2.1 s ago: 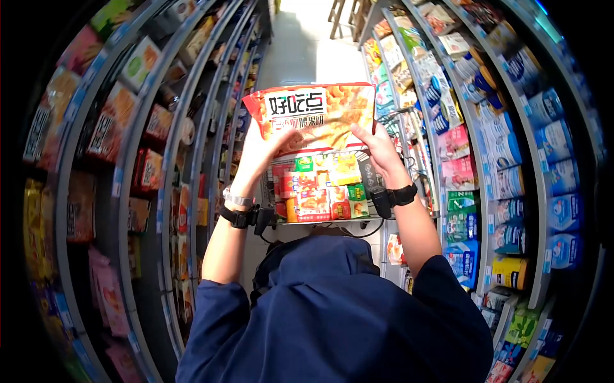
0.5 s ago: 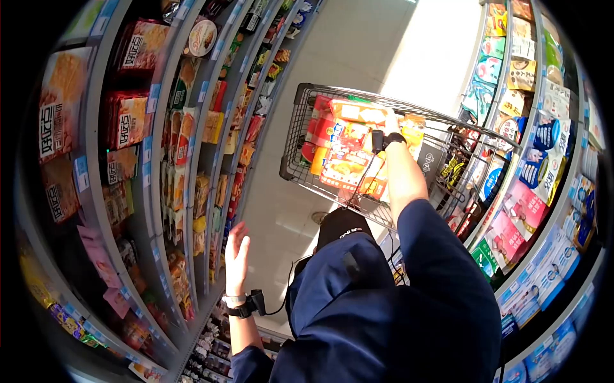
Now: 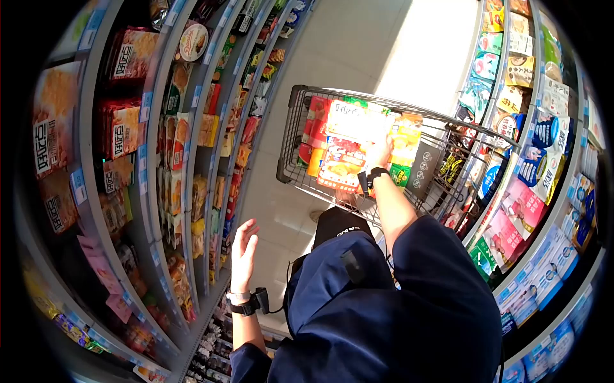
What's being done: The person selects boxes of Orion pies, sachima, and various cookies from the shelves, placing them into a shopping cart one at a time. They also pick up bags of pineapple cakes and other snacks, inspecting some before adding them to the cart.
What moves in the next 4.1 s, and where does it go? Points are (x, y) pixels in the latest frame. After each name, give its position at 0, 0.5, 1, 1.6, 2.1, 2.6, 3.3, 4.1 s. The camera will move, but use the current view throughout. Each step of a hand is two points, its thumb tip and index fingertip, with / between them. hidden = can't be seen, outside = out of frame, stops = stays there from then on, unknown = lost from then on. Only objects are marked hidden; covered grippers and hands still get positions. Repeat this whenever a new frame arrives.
red and white cashew cookie bag: (358, 122) (400, 51) stops
brown and white cookie bag: (55, 120) (55, 120) (55, 120) (55, 120) (55, 120) (55, 120) (55, 117) (84, 128)
wire shopping cart: (384, 155) (384, 155) (386, 152) (389, 153) (401, 125) (420, 88) (414, 74) (409, 70)
left hand: (257, 235)/(252, 219) (258, 234)/(255, 217) (191, 223)/(191, 207) (156, 206)/(155, 190) (175, 191)/(175, 177) (201, 160)/(193, 138) (46, 174)/(40, 183) (78, 182)/(61, 169)
right hand: (371, 138)/(379, 127) (347, 148)/(348, 130) (354, 197)/(352, 186) (352, 204)/(358, 201) (364, 168)/(371, 169) (389, 135)/(386, 119) (379, 114)/(375, 96) (205, 19)/outside

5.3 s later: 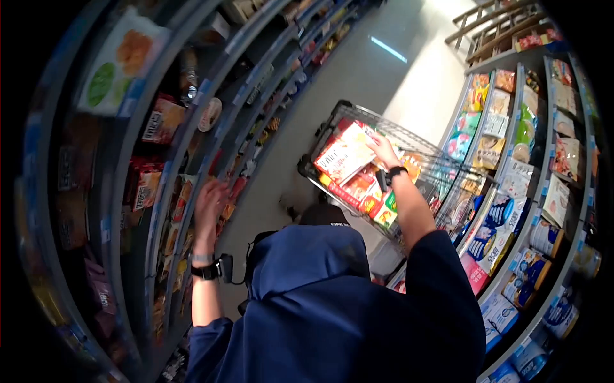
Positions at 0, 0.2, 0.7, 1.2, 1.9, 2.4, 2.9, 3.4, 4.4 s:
brown and white cookie bag: (345, 153) (330, 159) stops
white and green pastry bag: (120, 65) (120, 65) (120, 65) (120, 65) (120, 65) (117, 65) (76, 204) (267, 169) (395, 200)
left hand: (220, 188)/(221, 178) (229, 206)/(227, 197) (238, 212)/(233, 204) (232, 204)/(231, 190) (137, 216)/(135, 202) (143, 258)/(142, 248) (142, 248)/(129, 234) (240, 178)/(237, 150) (337, 173)/(336, 164)
right hand: (364, 139)/(363, 134) (347, 144)/(344, 138) (341, 145)/(341, 137) (346, 171)/(345, 169) (282, 99)/(289, 73) (118, 48)/(123, 26) (84, 183)/(57, 177) (313, 175)/(315, 135) (410, 208)/(408, 203)

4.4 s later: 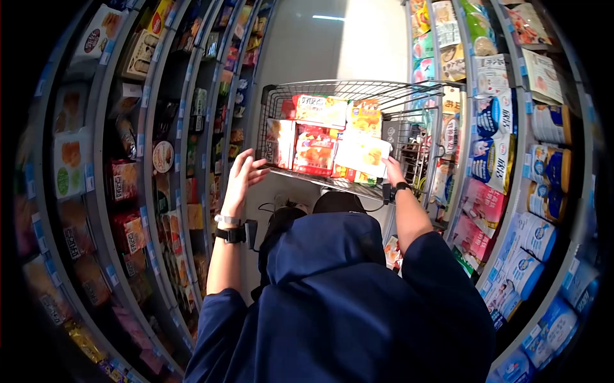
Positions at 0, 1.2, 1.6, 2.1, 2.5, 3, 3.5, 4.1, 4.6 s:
white and green pastry bag: (363, 153) (360, 170) stops
white and green pastry bag: (70, 166) (70, 166) (69, 167) (59, 158) (176, 104) (358, 75) (384, 109) (368, 137) (366, 135)
left hand: (248, 155)/(253, 147) (117, 220)/(113, 211) (63, 189)/(51, 198) (66, 193)/(42, 201) (128, 130)/(106, 109) (330, 103)/(321, 74) (329, 117)/(324, 95) (252, 152)/(248, 143) (256, 159)/(256, 151)
right hand: (380, 155)/(378, 151) (325, 137)/(327, 132) (298, 142)/(297, 141) (307, 125)/(306, 122) (223, 96)/(224, 69) (392, 90)/(391, 78) (399, 121)/(397, 120) (385, 142)/(387, 141) (371, 144)/(369, 123)

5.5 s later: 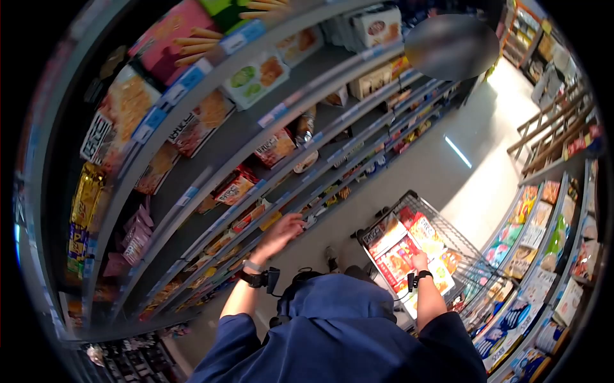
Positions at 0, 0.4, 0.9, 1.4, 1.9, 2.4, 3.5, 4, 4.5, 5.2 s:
white and green pastry bag: (255, 79) (255, 79) (254, 91) (256, 100) (322, 190) (441, 223) (455, 263) (455, 261) (456, 261) hidden
left hand: (298, 222)/(301, 214) (212, 199)/(217, 188) (188, 216)/(190, 205) (204, 213)/(206, 202) (295, 204)/(299, 166) (422, 206)/(427, 201) (409, 240)/(406, 237) (409, 258)/(408, 250) (370, 254)/(374, 245) (147, 227)/(132, 208)
right hand: (412, 250)/(415, 244) (333, 131)/(332, 112) (266, 72)/(263, 59) (291, 88)/(272, 72) (359, 192)/(357, 165) (474, 245)/(480, 235) (465, 271)/(470, 271) (444, 259)/(458, 250) (418, 270)/(425, 267) (277, 149)/(276, 114)

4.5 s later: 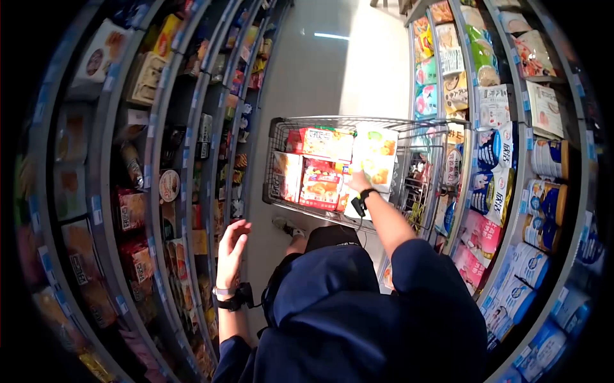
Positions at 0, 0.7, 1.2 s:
left hand: (246, 234)/(245, 220) (117, 352)/(104, 350) (81, 356)/(74, 357)
right hand: (343, 180)/(350, 170) (103, 246)/(82, 228) unknown

